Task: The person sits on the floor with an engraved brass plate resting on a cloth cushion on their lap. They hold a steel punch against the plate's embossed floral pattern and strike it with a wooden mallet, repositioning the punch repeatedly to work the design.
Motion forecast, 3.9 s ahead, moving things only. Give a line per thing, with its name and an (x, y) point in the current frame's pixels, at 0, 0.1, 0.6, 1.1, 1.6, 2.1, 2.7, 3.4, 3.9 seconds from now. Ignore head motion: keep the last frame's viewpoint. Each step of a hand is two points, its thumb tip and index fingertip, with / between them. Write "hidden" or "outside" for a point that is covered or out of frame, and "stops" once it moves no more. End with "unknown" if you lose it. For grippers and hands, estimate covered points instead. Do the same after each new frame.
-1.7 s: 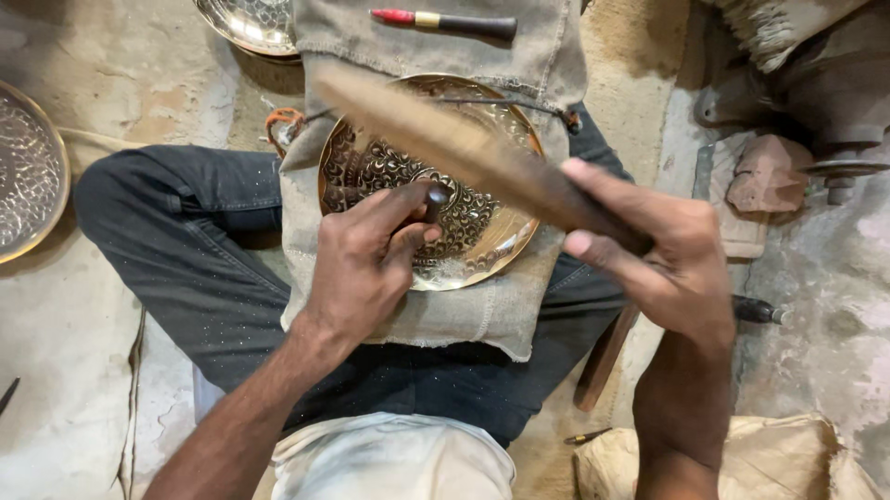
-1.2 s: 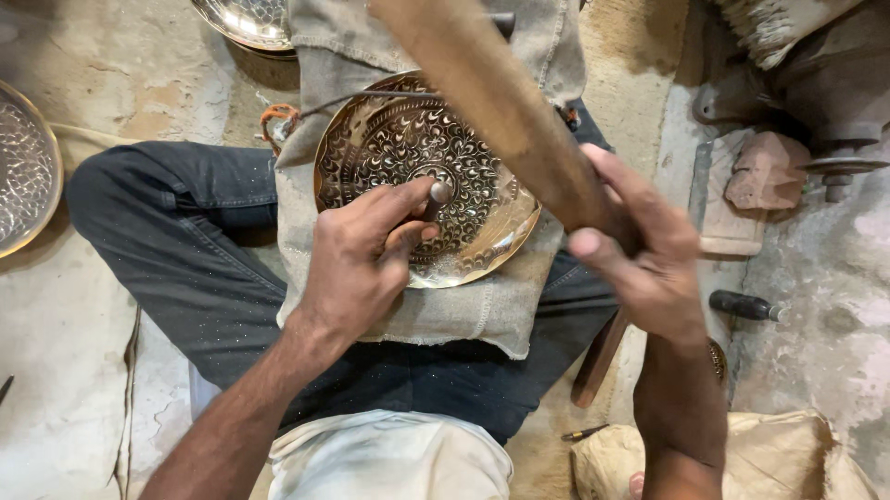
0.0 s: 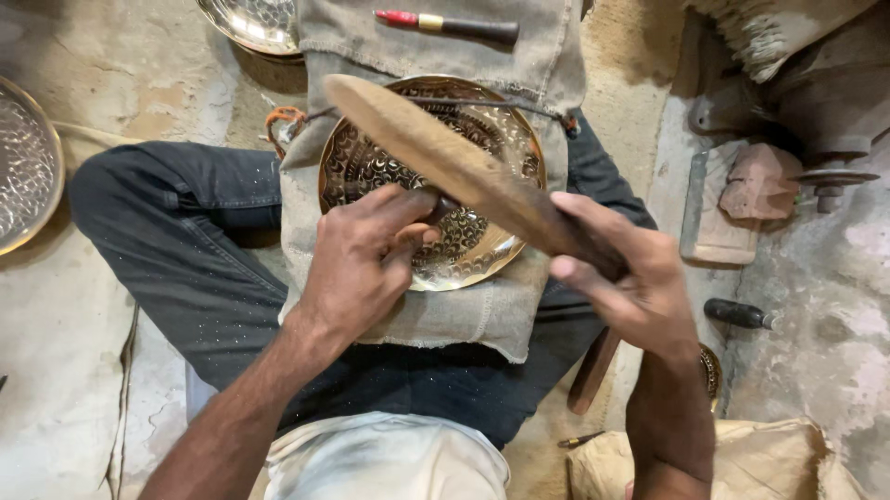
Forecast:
wooden mallet stick: (470, 174) (507, 128) (497, 133) (568, 117) (637, 89) (592, 103) (470, 189) (619, 95) (524, 131)
steel punch: (441, 210) (444, 206) (430, 196) (437, 192) (439, 192) (441, 194) (446, 192) (452, 190) (455, 190)
left hand: (410, 230)/(446, 189) (410, 229)/(444, 187) (408, 216)/(433, 174) (417, 215)/(437, 194) (417, 215)/(437, 179) (411, 218)/(440, 172) (403, 228)/(444, 192) (423, 211)/(454, 174) (423, 209)/(459, 179)
right hand: (557, 258)/(573, 193) (557, 268)/(580, 202) (570, 260)/(608, 188) (565, 249)/(583, 168) (582, 238)/(607, 169) (579, 255)/(601, 184) (561, 280)/(580, 212) (591, 235)/(615, 162) (576, 255)/(599, 174)

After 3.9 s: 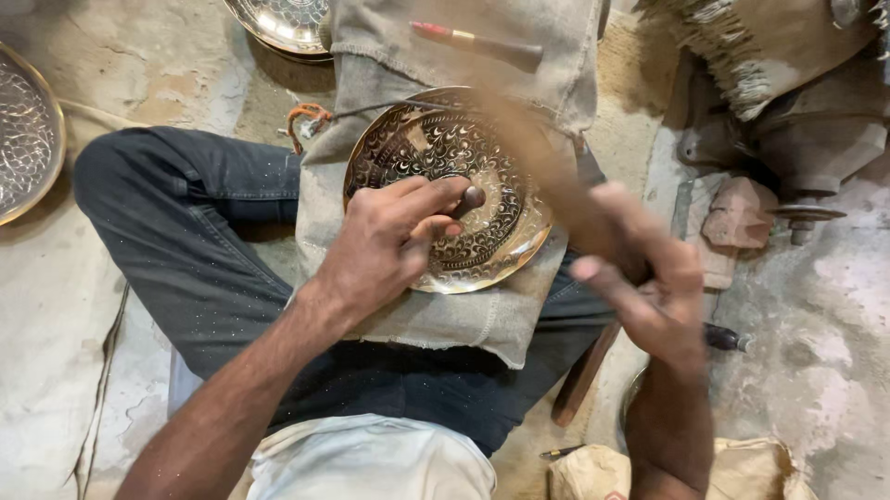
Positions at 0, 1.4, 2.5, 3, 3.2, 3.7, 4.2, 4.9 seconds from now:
wooden mallet stick: (535, 153) (511, 129) (588, 129) (518, 154) (544, 144) (579, 135) (520, 170) (545, 171)
steel punch: (466, 203) (450, 193) (453, 196) (455, 198) (476, 195) stops
left hand: (434, 218)/(471, 193) (438, 212)/(451, 182) (436, 216)/(456, 182) (445, 213)/(467, 183) (458, 213)/(483, 182) (456, 210)/(479, 180) (463, 212)/(486, 179) (461, 213)/(490, 186)
right hand: (575, 273)/(603, 199) (585, 235)/(618, 162) (565, 260)/(583, 190) (571, 270)/(610, 202) (578, 273)/(634, 217) (576, 266)/(611, 205) (573, 266)/(613, 206) (572, 273)/(620, 215)

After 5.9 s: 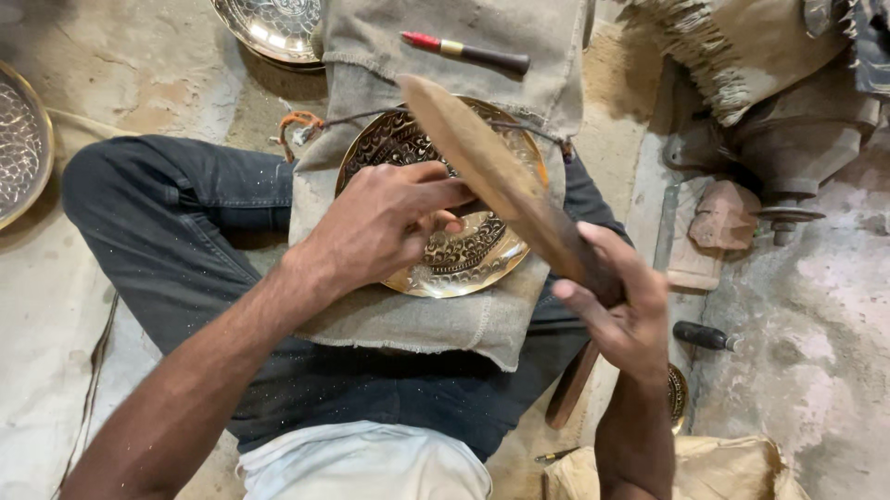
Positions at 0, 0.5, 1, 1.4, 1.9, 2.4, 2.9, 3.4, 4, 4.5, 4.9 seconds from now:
wooden mallet stick: (508, 187) (532, 193) (582, 141) (554, 164) (657, 138) (652, 145) (507, 201) (546, 187) (528, 187) (507, 200) (560, 159)
left hand: (439, 211)/(482, 188) (446, 218)/(477, 187) (452, 227)/(471, 189) (451, 222)/(466, 199) (437, 220)/(473, 188) (442, 219)/(473, 186) (439, 220)/(470, 193) (428, 222)/(470, 196) (433, 219)/(476, 195) (432, 220)/(476, 195) (439, 222)/(461, 181)
right hand: (563, 284)/(608, 225) (571, 298)/(614, 243) (617, 261)/(663, 196) (574, 260)/(605, 190) (607, 257)/(648, 201) (600, 274)/(637, 219) (575, 287)/(610, 227) (590, 291)/(626, 234) (570, 286)/(611, 230) (572, 289)/(608, 236) (600, 273)/(650, 216)

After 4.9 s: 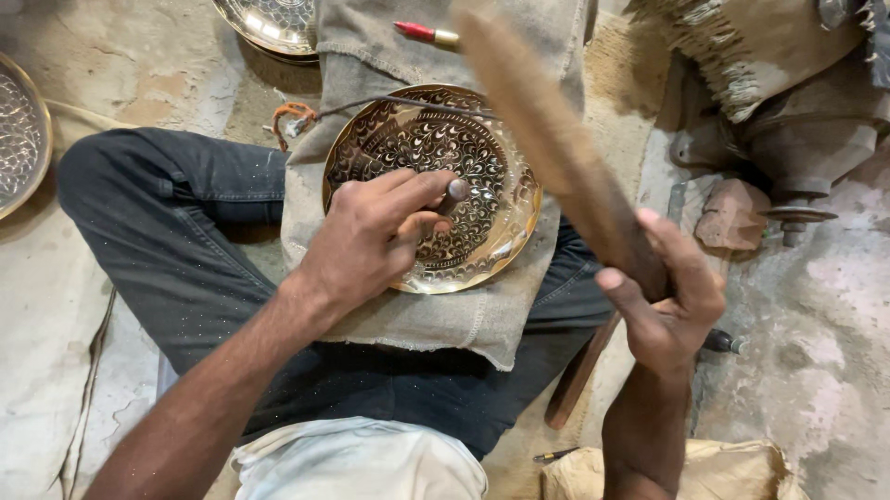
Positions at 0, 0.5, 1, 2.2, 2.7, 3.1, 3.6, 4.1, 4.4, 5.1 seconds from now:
wooden mallet stick: (560, 156) (550, 133) (630, 139) (612, 85) (499, 134) (532, 121) (461, 199) (503, 121) (469, 167) (458, 187)
steel punch: (452, 196) (457, 197) (462, 197) (359, 159) (431, 223) (428, 219) (429, 231) (428, 221) stops
left hand: (435, 220)/(458, 177) (427, 214)/(464, 177) (445, 219)/(462, 181) (387, 200)/(380, 140) (423, 244)/(435, 204) (423, 243)/(428, 197) (426, 245)/(429, 219) (419, 244)/(431, 199) (418, 242)/(428, 206) (407, 236)/(433, 189)
right hand: (600, 273)/(653, 216) (578, 271)/(607, 212) (582, 272)/(615, 216) (534, 195)/(582, 161) (547, 254)/(578, 178) (573, 233)/(586, 157) (556, 260)/(554, 183) (578, 224)/(609, 140) (561, 264)/(561, 188) (567, 245)/(589, 173)

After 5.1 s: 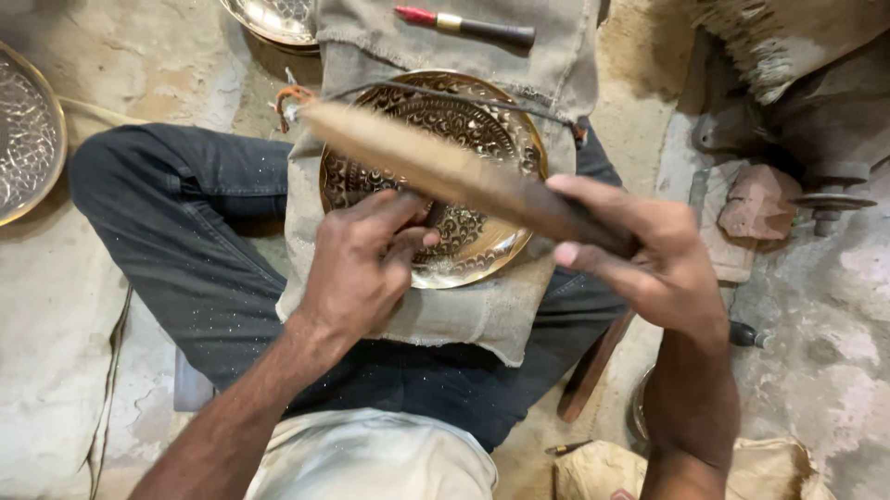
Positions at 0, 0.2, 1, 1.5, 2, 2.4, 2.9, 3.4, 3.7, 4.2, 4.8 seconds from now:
wooden mallet stick: (466, 178) (470, 171) (501, 174) (503, 161) (502, 152) (463, 139) (472, 137) (458, 129) (465, 193) (625, 108) (456, 161)
steel punch: (434, 214) (435, 210) (443, 206) (447, 211) (413, 209) (415, 202) (418, 202) (420, 206) (417, 219) (436, 199) (434, 203)
left hand: (414, 229)/(440, 180) (415, 225)/(443, 182) (421, 231)/(439, 199) (403, 239)/(442, 200) (413, 233)/(413, 191) (416, 227)/(412, 193) (417, 230)/(414, 192) (409, 228)/(415, 204) (412, 222)/(429, 198) (419, 219)/(442, 179) (411, 221)/(441, 182)
right hand: (579, 237)/(603, 161) (561, 257)/(576, 184) (557, 274)/(572, 203) (564, 280)/(584, 210) (575, 268)/(606, 195) (547, 242)/(536, 177) (552, 228)/(562, 141) (557, 258)/(551, 184) (564, 276)/(568, 200) (576, 239)/(612, 165) (558, 253)/(571, 187)

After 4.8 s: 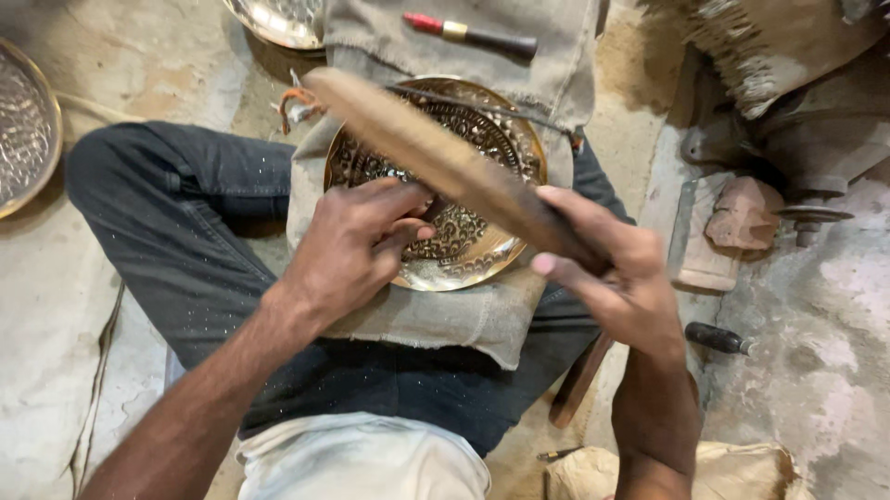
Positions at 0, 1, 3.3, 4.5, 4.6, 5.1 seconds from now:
wooden mallet stick: (456, 167) (503, 164) (512, 139) (460, 169) (486, 134) (480, 124)
steel punch: (434, 207) (443, 200) hidden (424, 191) (429, 182) (430, 187)
right hand: (553, 259)/(567, 195) (549, 274)/(564, 210) (536, 263)/(569, 205) (567, 249)/(590, 179) (563, 245)/(584, 176) (547, 258)/(569, 184)

